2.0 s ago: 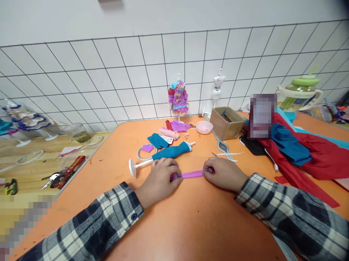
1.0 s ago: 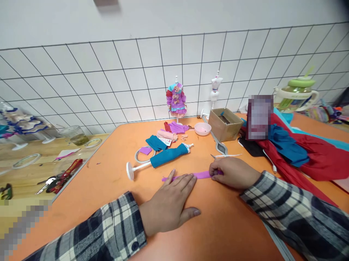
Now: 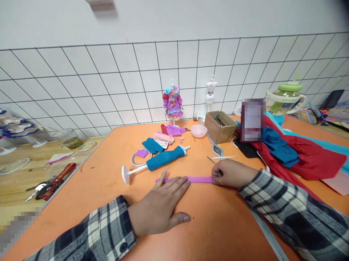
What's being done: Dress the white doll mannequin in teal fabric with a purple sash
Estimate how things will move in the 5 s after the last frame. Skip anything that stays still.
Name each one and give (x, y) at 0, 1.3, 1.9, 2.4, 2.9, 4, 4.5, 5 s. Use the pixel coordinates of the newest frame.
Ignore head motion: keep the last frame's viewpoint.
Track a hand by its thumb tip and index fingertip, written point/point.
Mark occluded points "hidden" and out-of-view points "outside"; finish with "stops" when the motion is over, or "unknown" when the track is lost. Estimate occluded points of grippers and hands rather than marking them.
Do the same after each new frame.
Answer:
purple fabric strip: (192, 179) (196, 178) (196, 178) (200, 179) (187, 176) (181, 178) stops
left hand: (192, 221)/(194, 183) (217, 215)/(203, 186) (215, 213)/(204, 184) (215, 213)/(206, 183) (201, 201)/(201, 180) (164, 178)/(168, 180) (191, 221)/(186, 199) (182, 206)/(176, 189)
right hand: (215, 181)/(217, 183) (222, 179)/(225, 182) (217, 192)/(208, 182) (225, 179)/(216, 167) (207, 181)/(194, 172) (193, 181)/(188, 181) stops

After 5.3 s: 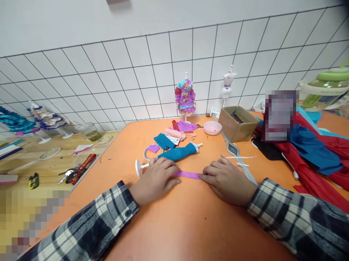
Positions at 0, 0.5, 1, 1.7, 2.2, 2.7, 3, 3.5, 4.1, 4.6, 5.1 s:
purple fabric strip: (193, 175) (193, 177) (204, 174) (201, 175) (199, 175) (199, 174) (201, 183) (200, 181) (207, 182) (208, 182) (204, 180)
left hand: (181, 181)/(181, 174) (181, 181)/(184, 179) (194, 179)/(193, 181) (191, 179)/(189, 180) (187, 177)/(187, 178) (188, 174)/(186, 175) (187, 180)/(184, 181) (185, 176)/(182, 178) (212, 220)/(212, 189) (215, 220)/(208, 185) (212, 219)/(202, 185)
right hand: (207, 181)/(199, 178) (207, 182)/(201, 179) (211, 180)/(206, 172) (213, 179)/(210, 176) (213, 178)/(213, 178) (213, 176)/(215, 177) (216, 181)/(217, 185) (219, 179)/(221, 186) (220, 182)/(220, 187) (219, 178)/(220, 184) (215, 184)/(216, 183)

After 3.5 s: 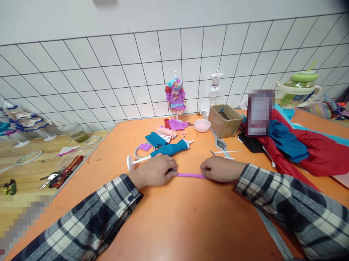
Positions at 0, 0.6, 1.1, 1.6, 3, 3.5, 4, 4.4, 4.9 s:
left hand: (176, 172)/(173, 174) (201, 210)/(201, 182) (203, 209)/(197, 178) (201, 209)/(192, 179) (200, 206)/(193, 178) (198, 198)/(194, 174) (192, 193)/(191, 177) (193, 188)/(194, 173) (195, 189)/(193, 175)
right hand: (208, 173)/(210, 179) (209, 175)/(209, 180) (208, 172)/(209, 177) (205, 177)/(206, 177) (211, 175)/(208, 175) (210, 171)/(211, 172) (211, 164)/(209, 164) (207, 171)/(204, 171) (205, 171)/(197, 163)

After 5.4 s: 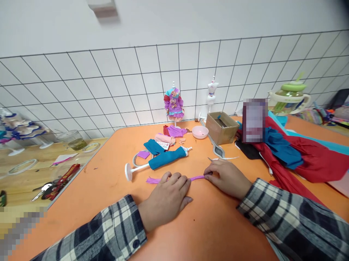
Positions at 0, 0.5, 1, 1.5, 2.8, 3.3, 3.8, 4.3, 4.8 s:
purple fabric strip: (192, 178) (191, 179) (191, 179) (192, 181) (196, 182) (199, 181) (195, 180) (195, 183) (195, 186)
left hand: (192, 200)/(191, 185) (192, 202)/(191, 186) (192, 203)/(191, 186) (196, 197)/(190, 187) (193, 182)/(195, 182) (197, 181)/(198, 182) (194, 183)/(193, 188) (193, 184)/(192, 190) (193, 187)/(193, 192)
right hand: (207, 174)/(205, 175) (206, 178)/(206, 179) (208, 179)/(208, 180) (210, 177)/(211, 180) (203, 178)/(201, 181) (201, 181)/(198, 178) (201, 177)/(196, 176) (210, 161)/(205, 155) (256, 131)/(259, 120)

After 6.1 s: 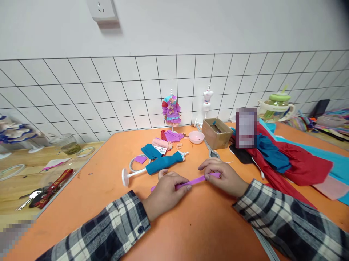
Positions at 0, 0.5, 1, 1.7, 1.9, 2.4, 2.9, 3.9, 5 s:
purple fabric strip: (192, 182) (195, 183) (196, 184) (193, 189) (195, 189) (197, 186) (184, 194) (180, 196) (178, 194)
left hand: (191, 186)/(191, 190) (190, 187)/(191, 193) (190, 187)/(190, 193) (191, 190)/(191, 197) (191, 188)/(191, 195) (187, 187)/(188, 194) (175, 195)/(174, 201) (172, 194)/(175, 197) (159, 214)/(171, 189)
right hand: (205, 175)/(206, 180) (200, 183)/(194, 172) (206, 182)/(205, 183) (196, 189)/(192, 188) (200, 187)/(200, 190) (204, 183)/(205, 186) (189, 191)/(184, 182) (185, 192)/(181, 194) (190, 204)/(186, 200)

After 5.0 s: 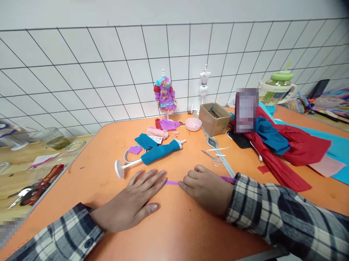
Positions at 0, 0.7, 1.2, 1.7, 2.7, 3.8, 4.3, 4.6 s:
purple fabric strip: (176, 183) (184, 181) (184, 182) (183, 183) (184, 181) stops
left hand: (157, 203)/(168, 178) (170, 186)/(172, 186) (162, 187)/(166, 189) (166, 187)/(168, 184) (176, 180)/(179, 186) (175, 182)/(178, 185) (175, 185)/(177, 184) (173, 182)/(181, 182)
right hand: (187, 191)/(184, 188) (191, 183)/(185, 179) (192, 179)/(190, 180) (195, 181)/(191, 183) (193, 178)/(188, 180) (188, 182)/(188, 180) (189, 183)/(189, 183) (191, 178)/(193, 179)

